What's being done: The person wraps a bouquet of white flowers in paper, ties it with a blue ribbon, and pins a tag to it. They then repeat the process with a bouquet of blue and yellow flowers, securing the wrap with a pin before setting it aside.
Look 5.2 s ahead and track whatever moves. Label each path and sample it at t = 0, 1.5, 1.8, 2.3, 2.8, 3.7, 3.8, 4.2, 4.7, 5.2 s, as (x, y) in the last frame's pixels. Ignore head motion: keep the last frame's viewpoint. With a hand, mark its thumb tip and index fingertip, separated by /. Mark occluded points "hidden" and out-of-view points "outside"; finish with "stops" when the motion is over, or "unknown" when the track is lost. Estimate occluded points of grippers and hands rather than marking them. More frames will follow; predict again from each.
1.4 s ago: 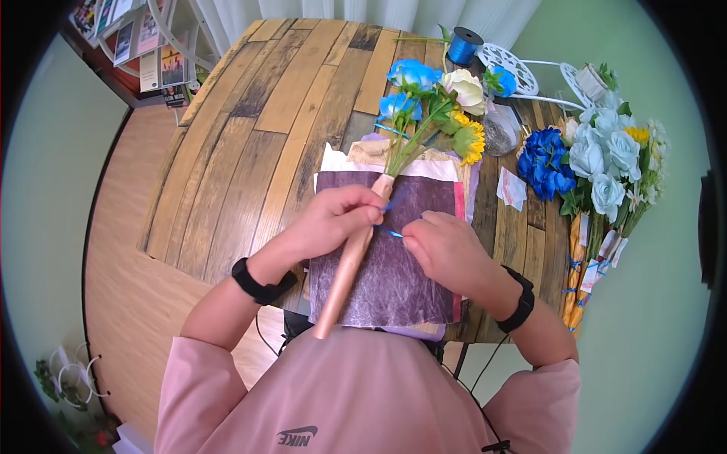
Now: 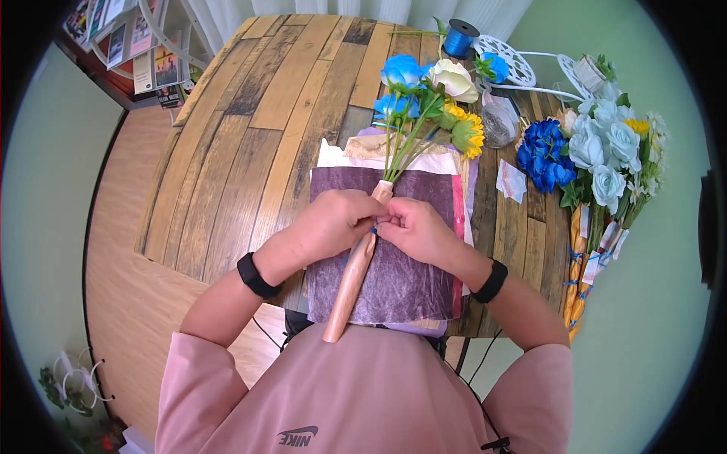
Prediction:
blue ribbon piece: (374, 228) (373, 222) (369, 223) (376, 223) (370, 219) stops
left hand: (372, 226)/(380, 217) (369, 215)/(363, 217) (366, 210)/(360, 213) (370, 221)/(367, 214) (368, 208)/(368, 215) (356, 218)/(352, 204) (355, 216)/(351, 205) (355, 211)/(348, 202) (358, 222)/(356, 215) (361, 226)/(358, 221)
right hand: (379, 229)/(377, 221) (410, 226)/(409, 226) (415, 230)/(414, 229) (399, 232)/(396, 234) (379, 206)/(379, 198) (370, 216)/(369, 209) (369, 217)/(368, 210) (374, 211)/(373, 209) (369, 218)/(368, 219) (372, 217)/(370, 217)

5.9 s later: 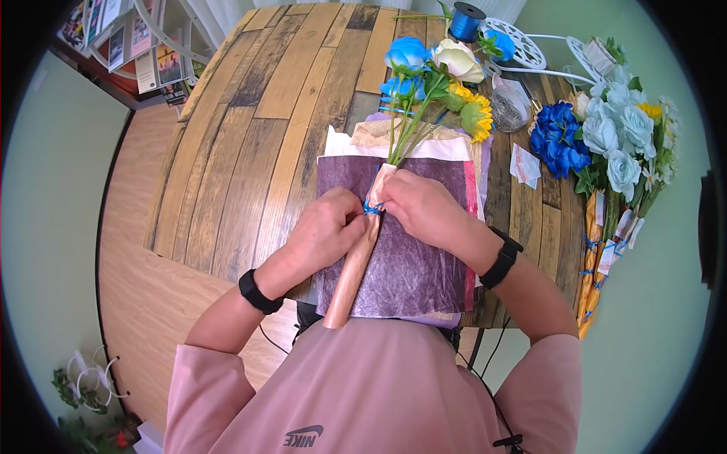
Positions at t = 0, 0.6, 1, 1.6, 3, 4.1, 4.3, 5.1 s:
blue ribbon piece: (371, 210) (373, 210) (374, 211) (377, 209) (374, 203) (378, 197) stops
left hand: (360, 220)/(356, 215) (350, 223)/(345, 218) (373, 228)/(355, 213) (361, 218)/(360, 209) (370, 192)/(374, 194) (373, 204)/(368, 190) stops
right hand: (390, 206)/(390, 198) (416, 184)/(416, 177) (429, 196)/(429, 190) (398, 207)/(397, 202) (399, 195)/(395, 195) (385, 196)/(384, 189) (386, 186)/(387, 181) (381, 197)/(382, 198)

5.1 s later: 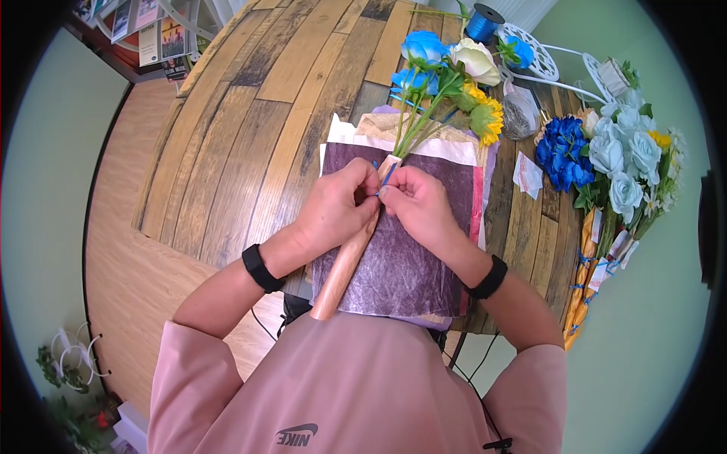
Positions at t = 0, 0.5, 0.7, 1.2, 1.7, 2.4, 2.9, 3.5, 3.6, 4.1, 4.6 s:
blue, yellow and white bouquet in peach paper: (391, 165) (391, 165) (391, 164) (390, 164) (390, 165) (388, 166) (387, 166) (387, 166) (388, 165) (399, 138) (392, 109)
blue ribbon piece: (379, 191) (378, 190) (378, 189) (377, 195) (377, 199) (372, 189) (371, 200) (369, 203) (370, 202) (371, 183) (368, 159)
left hand: (375, 198)/(368, 189) (372, 199)/(366, 189) (373, 199)/(366, 189) (371, 197)/(364, 189) (369, 194)/(362, 188) (370, 207)/(367, 198) (362, 209)/(359, 204) (354, 213)/(345, 205) (358, 219)/(342, 204) (357, 230)/(353, 206) (371, 209)/(373, 206)
right hand: (383, 194)/(384, 194) (381, 194)/(381, 190) (382, 191)/(382, 188) (382, 198)/(376, 195) (385, 199)/(379, 201) (380, 197)/(377, 200) (380, 195)/(376, 198) (380, 196)/(376, 198) (383, 196)/(381, 193) (382, 175)/(388, 162) (443, 142)/(438, 133)

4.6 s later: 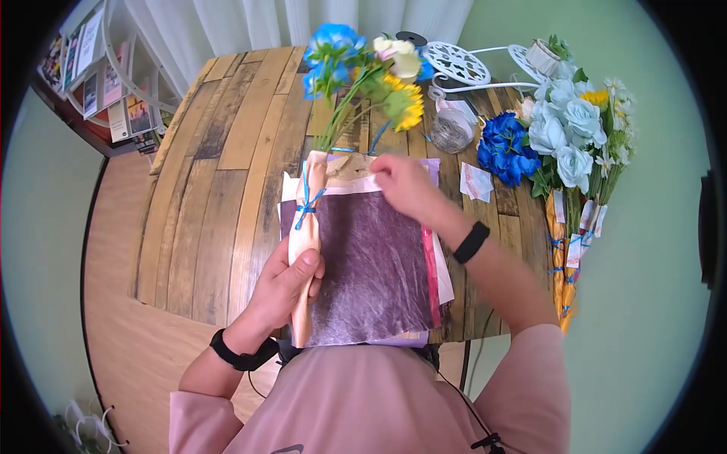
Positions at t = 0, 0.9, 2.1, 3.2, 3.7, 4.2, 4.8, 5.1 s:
blue, yellow and white bouquet in peach paper: (317, 162) (308, 155) (304, 165) (308, 169) (303, 173) (304, 176) stops
blue ribbon piece: (306, 209) (305, 190) (304, 197) (307, 199) (302, 202) stops
blue ribbon piece: (354, 150) (368, 148) (348, 139) (343, 261) (268, 242) (280, 237) (315, 282) (309, 235)
left hand: (314, 249)/(320, 247) (311, 222)/(324, 223) (309, 240)/(323, 242) (319, 252)/(321, 254) (315, 275)/(297, 234) (320, 270)/(314, 261) (310, 284)/(311, 275) (308, 276)/(311, 264)
right hand: (379, 176)/(373, 169) (389, 151)/(385, 149) (379, 134)/(377, 133) (348, 260)/(343, 259) (349, 264)/(341, 264) (316, 262)/(307, 263) (284, 245)/(287, 242) (306, 215)/(309, 227)

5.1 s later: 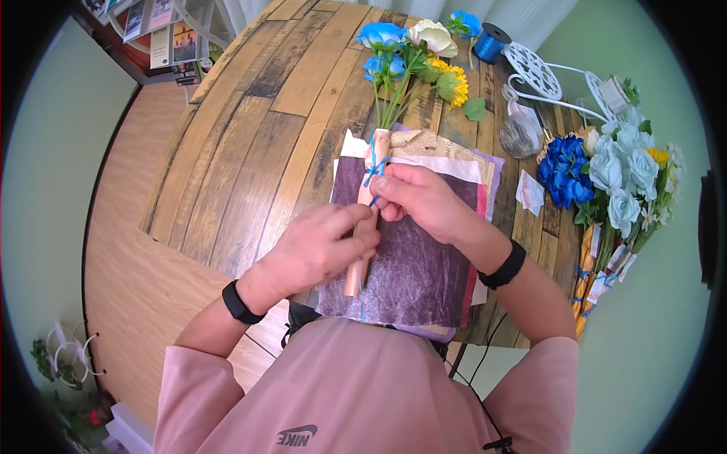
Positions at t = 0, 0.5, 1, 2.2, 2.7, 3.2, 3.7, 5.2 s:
blue, yellow and white bouquet in peach paper: (381, 140) (380, 128) (379, 128) (391, 136) (392, 146) (394, 136) (390, 138) (393, 157)
blue ribbon piece: (374, 170) (372, 154) (372, 154) (385, 165) (383, 180) (389, 166) (386, 168) (389, 193)
blue ribbon piece: (374, 204) (361, 215) (361, 215) (379, 229) (386, 248) (383, 231) (391, 236) (390, 241)
left hand: (365, 250)/(373, 238) (335, 197)/(358, 207) (356, 216)/(373, 226) (362, 225)/(363, 214) (375, 254)/(381, 234) (352, 208)/(355, 215) (375, 237)/(376, 234) (395, 244)/(391, 247)
right hand: (377, 182)/(375, 196) (404, 202)/(386, 211) (417, 208)/(400, 220) (396, 239)/(394, 250) (391, 242)/(394, 251) (402, 243)/(396, 243) (416, 240)/(413, 233) (391, 257)/(393, 254)

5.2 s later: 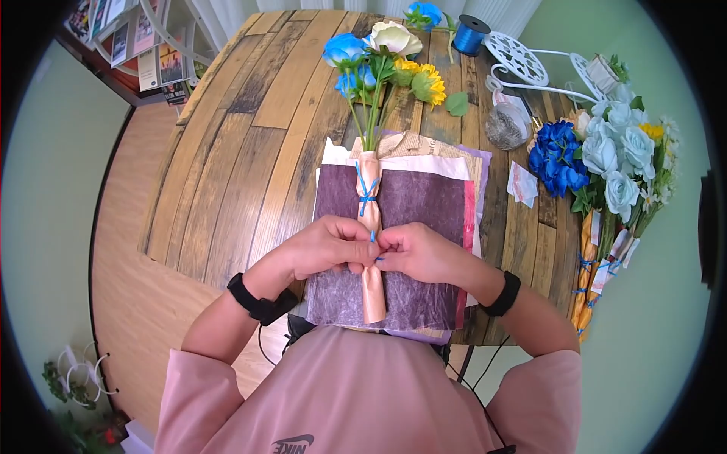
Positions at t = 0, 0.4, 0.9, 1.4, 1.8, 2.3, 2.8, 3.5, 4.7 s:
left hand: (376, 250)/(374, 253) (371, 256)/(371, 247) (365, 246)/(367, 239) (367, 250)/(368, 242) (352, 265)/(349, 259) (372, 263)/(371, 260) (370, 243)/(362, 240) (365, 238)/(363, 244) (356, 248)/(349, 241)
right hand: (377, 263)/(379, 260) (381, 262)/(378, 258) (383, 241)/(372, 234) (382, 245)/(378, 245) (397, 250)/(399, 251) (398, 249)/(399, 248) (402, 251)/(403, 248) (376, 249)/(376, 239) (371, 249)/(369, 254)

